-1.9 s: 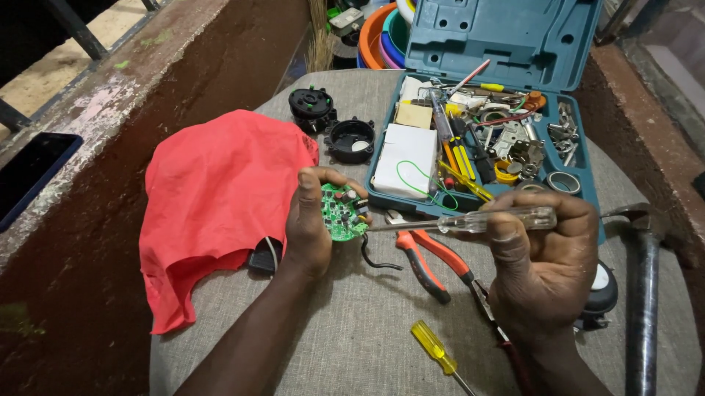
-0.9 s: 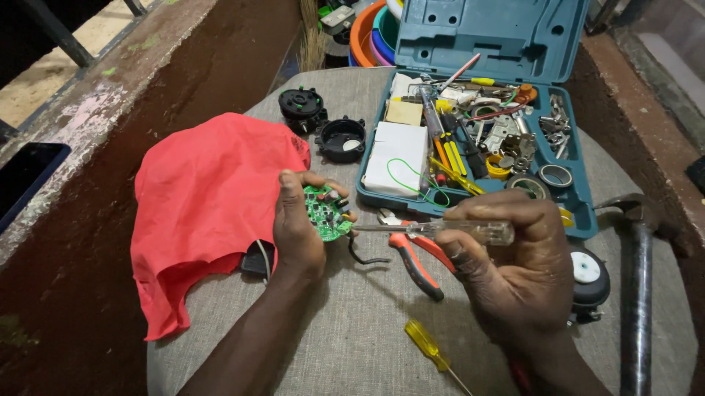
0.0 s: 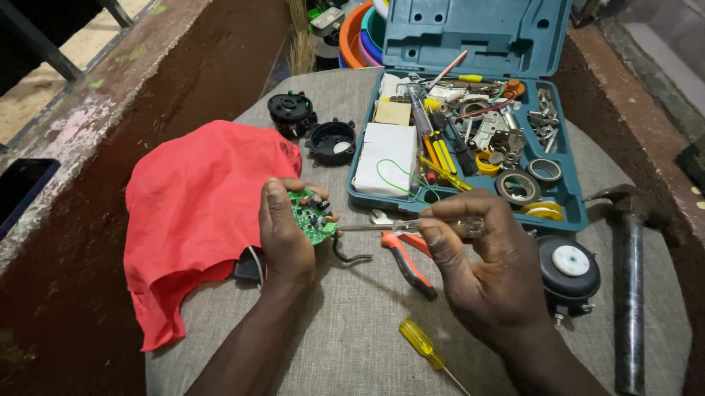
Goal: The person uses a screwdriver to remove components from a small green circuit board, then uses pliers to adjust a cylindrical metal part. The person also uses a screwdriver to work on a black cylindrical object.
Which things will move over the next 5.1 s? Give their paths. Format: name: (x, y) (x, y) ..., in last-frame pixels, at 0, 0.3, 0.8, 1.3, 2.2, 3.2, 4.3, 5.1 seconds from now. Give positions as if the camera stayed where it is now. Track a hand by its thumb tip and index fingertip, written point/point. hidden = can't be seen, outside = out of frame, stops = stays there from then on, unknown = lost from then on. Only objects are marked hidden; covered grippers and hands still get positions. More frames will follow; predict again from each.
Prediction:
clear-handled screwdriver: (412, 227) (410, 228) (402, 231) (409, 228) (398, 236) (403, 253) (382, 266) (386, 265)
short black wire: (343, 257) (334, 253) (331, 258) (337, 256) (329, 266) (325, 267) (320, 268) (325, 261)
left hand: (270, 185)/(302, 187) (270, 181)/(299, 184) (255, 181)/(292, 186) (265, 177)/(299, 183) (264, 176)/(294, 183) (287, 169)/(304, 182) (300, 178)/(317, 186) (291, 178)/(311, 184)
right hand: (429, 227)/(437, 212) (433, 216)/(435, 227) (431, 235)/(426, 222) (434, 238)/(442, 210) (416, 249)/(411, 240) (418, 264)/(391, 241) (394, 270)/(371, 268) (397, 266)/(374, 274)

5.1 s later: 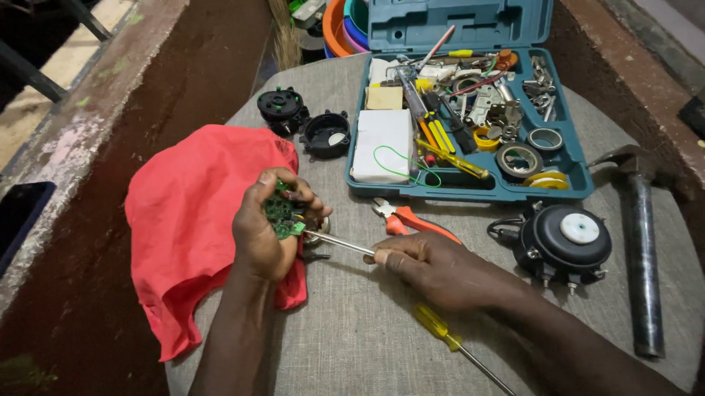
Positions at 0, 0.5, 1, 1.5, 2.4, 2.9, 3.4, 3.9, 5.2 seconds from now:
round green circuit board: (283, 211) (284, 213) (278, 212) (283, 211) (285, 209) (276, 206) (269, 207) (270, 209) (274, 212)
clear-handled screwdriver: (373, 254) (372, 254) (373, 247) (381, 241) (378, 238) (380, 242) (377, 243) (375, 245) (372, 254)
short black wire: (313, 256) (313, 257) (318, 256) (321, 256) stops
left hand: (269, 177)/(291, 180) (270, 177)/(292, 181) (256, 178)/(281, 178) (262, 178)/(286, 179) (264, 179)/(290, 180) (247, 178)/(279, 174) (207, 177)/(273, 176) (206, 176)/(275, 179) (256, 179)/(277, 179)
right hand: (384, 255)/(363, 264) (376, 258)/(360, 245) (379, 259)/(363, 235) (387, 250)/(381, 236) (385, 244)/(381, 241) (385, 261)/(378, 240) (393, 256)/(386, 241) (387, 259)/(380, 241) (380, 264)/(366, 253)

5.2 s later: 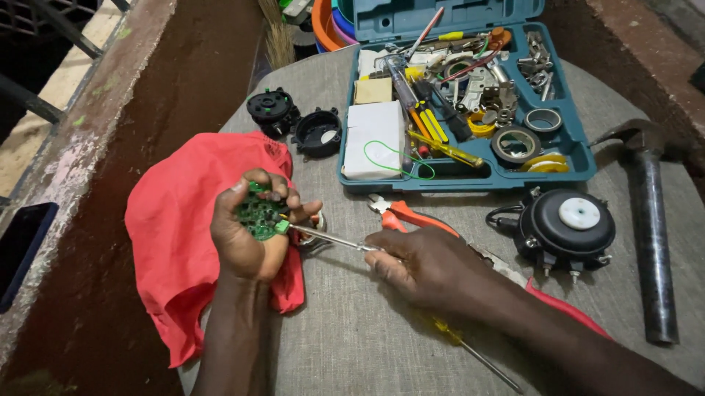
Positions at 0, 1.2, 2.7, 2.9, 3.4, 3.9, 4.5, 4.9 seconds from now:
round green circuit board: (262, 213) (275, 214) (270, 212) (268, 212) (269, 212) (259, 210) (326, 226) (333, 234)
clear-handled screwdriver: (362, 249) (376, 238) (371, 221) (369, 222) (368, 219) (393, 217) (362, 224) (351, 226)
short black wire: (314, 249) (322, 257) (322, 254) (318, 251) (317, 253) (326, 235) (370, 278) (367, 282)
left hand: (241, 181)/(263, 179) (254, 182)/(279, 182) (248, 183)/(272, 184) (246, 183)/(270, 184) (246, 182)/(270, 184) (228, 186)/(253, 180) (296, 193)/(324, 190) (307, 199)/(334, 196)
right hand: (369, 259)/(357, 248) (384, 252)/(368, 231) (382, 231)/(390, 204) (388, 222)/(388, 197) (390, 234)/(382, 201) (422, 235)/(412, 226) (356, 253)/(356, 266) (362, 265)/(363, 264)

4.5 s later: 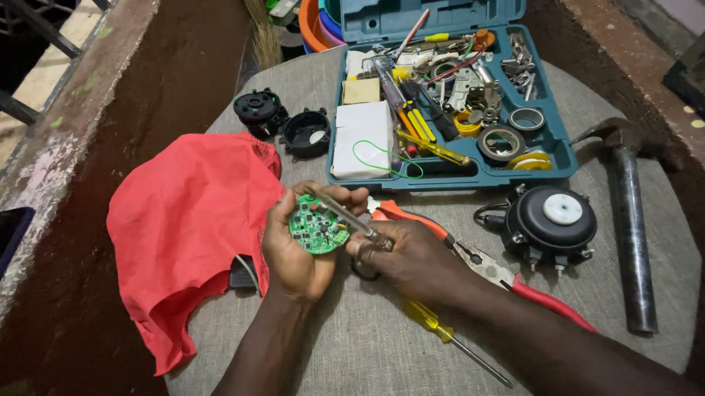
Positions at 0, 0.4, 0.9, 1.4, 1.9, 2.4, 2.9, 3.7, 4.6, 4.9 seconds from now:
round green circuit board: (318, 224) (325, 232) (327, 228) (329, 234) (334, 224) (319, 220) (321, 224) (273, 211) (288, 213) (282, 213)
clear-handled screwdriver: (355, 221) (344, 223) (359, 206) (347, 216) (349, 195) (351, 186) (342, 202) (387, 224) (384, 230) (379, 234)
short black wire: (363, 275) (360, 278) (355, 283) (371, 308) (381, 276) (371, 263) (370, 283) (325, 256) (321, 266) (318, 266)
left hand: (288, 191)/(317, 188) (300, 198)/(327, 194) (301, 195)/(329, 191) (305, 196)/(335, 195) (303, 191)/(332, 192) (272, 187)/(317, 184) (268, 195)/(312, 193) (225, 181)/(274, 181) (257, 177)/(291, 185) (243, 175)/(282, 184)
right hand: (349, 250)/(349, 263) (356, 262)/(356, 261) (345, 258)/(342, 264) (359, 258)/(359, 263) (353, 249)/(347, 251) (353, 236)/(352, 237) (350, 250)/(343, 249) (405, 238)/(398, 220) (403, 250)/(396, 234) (397, 236)/(378, 226)

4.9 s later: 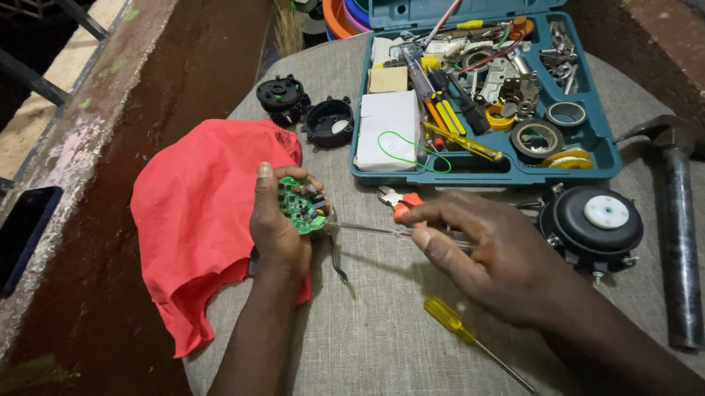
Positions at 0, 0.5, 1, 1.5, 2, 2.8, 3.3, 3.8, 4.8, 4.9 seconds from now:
round green circuit board: (301, 206) (301, 205) (295, 204) (294, 202) (295, 206) (295, 203) (344, 218) (332, 211) (394, 218) (393, 224)
clear-handled screwdriver: (401, 233) (403, 230) (397, 229) (399, 231) (397, 234) (496, 219) (404, 242) (406, 234) (459, 195) (456, 197)
short black wire: (335, 262) (334, 258) (331, 258) (334, 258) (334, 262) (343, 255) (381, 287) (394, 285) (377, 311) (377, 311)
left hand: (263, 165)/(301, 176) (263, 167)/(302, 176) (255, 168)/(296, 176) (247, 167)/(298, 174) (250, 171)/(299, 176) (244, 170)/(299, 174) (296, 179)/(348, 184) (275, 177)/(338, 180) (386, 234)/(382, 187) (397, 238)/(388, 185)
right hand: (421, 237)/(400, 224) (414, 244)/(399, 224) (416, 249)/(402, 226) (419, 250)/(407, 222) (408, 252)/(408, 215) (471, 212)/(467, 227) (373, 252)/(393, 263) (381, 255)/(369, 242) (421, 208)/(418, 191) (415, 214)/(412, 194)

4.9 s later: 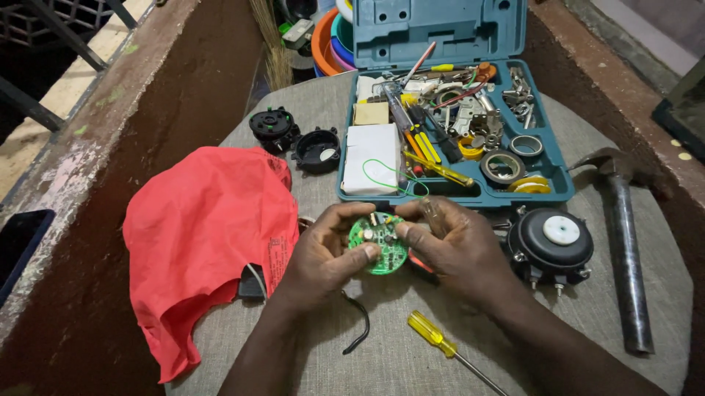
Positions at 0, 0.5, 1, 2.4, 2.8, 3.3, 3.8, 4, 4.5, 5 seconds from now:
round green circuit board: (378, 243) (371, 236) (372, 239) (343, 246) stops
metal stator ring with copper coils: hidden hidden hidden (304, 235) (298, 237) (298, 237) (298, 237) (296, 238) (293, 240) (303, 250)
left hand: (381, 255)/(372, 207) (371, 235)/(359, 201) (373, 234)/(364, 210) (305, 233)/(298, 219) (277, 267)/(267, 240) (251, 277)/(262, 281) (282, 263)/(272, 251) (322, 264)/(329, 220) (299, 280)/(282, 208) (341, 281)/(318, 211)
right hand: (397, 233)/(394, 215) (393, 236)/(385, 209) (397, 231)/(390, 212) (404, 229)/(394, 210) (404, 225)/(394, 211) (399, 225)/(390, 221) (403, 219)/(391, 208) (400, 223)/(389, 212) stops

